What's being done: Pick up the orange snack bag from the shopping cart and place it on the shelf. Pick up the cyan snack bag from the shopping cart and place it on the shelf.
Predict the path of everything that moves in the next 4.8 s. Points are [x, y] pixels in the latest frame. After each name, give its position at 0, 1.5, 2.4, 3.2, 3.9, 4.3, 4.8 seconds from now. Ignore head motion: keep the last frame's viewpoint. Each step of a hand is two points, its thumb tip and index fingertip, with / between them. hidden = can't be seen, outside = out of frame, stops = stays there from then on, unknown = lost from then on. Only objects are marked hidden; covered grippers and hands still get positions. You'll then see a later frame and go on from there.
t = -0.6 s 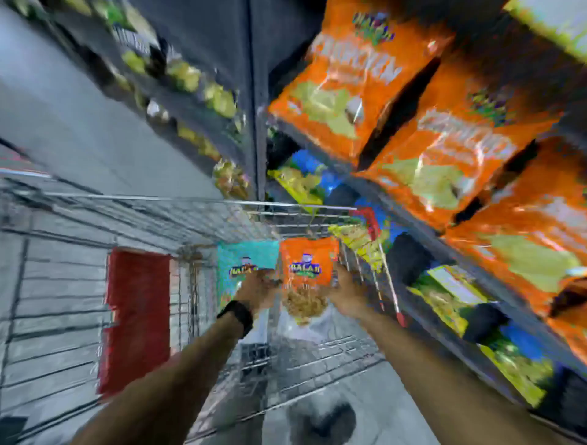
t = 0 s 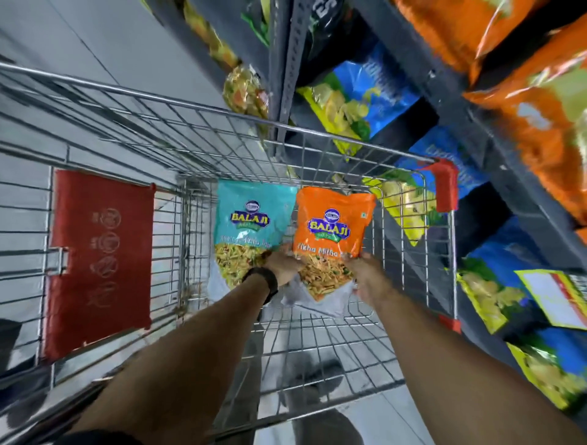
cyan Balaji Khatta Mitha Mix bag: [248, 239] [248, 239] [248, 239] [239, 237] [263, 254] hidden hidden

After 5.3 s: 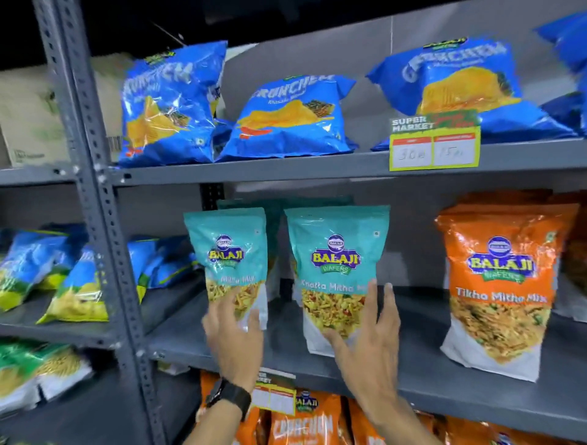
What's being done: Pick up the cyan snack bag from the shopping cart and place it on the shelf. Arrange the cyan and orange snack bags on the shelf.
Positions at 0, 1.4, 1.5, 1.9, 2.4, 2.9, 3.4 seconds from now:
orange Balaji Tikha Mitha Mix bag: [500, 289] [500, 289] [500, 289] [500, 289] [509, 289] [571, 292] [585, 295]
cyan Balaji Khatta Mitha Mix bag: [337, 278] [301, 273] [300, 272] [302, 277] stops
cyan Balaji Khatta Mitha Mix bag: [231, 268] [231, 272] [230, 272] [225, 279] stops
left hand: [259, 311]/[238, 288] [247, 321]/[195, 281] [246, 321]/[192, 283] [308, 317]/[279, 276] outside/[479, 288] outside/[556, 294] outside
right hand: [325, 333]/[374, 283] [264, 336]/[301, 282] [260, 335]/[301, 281] [362, 318]/[404, 268] outside outside outside

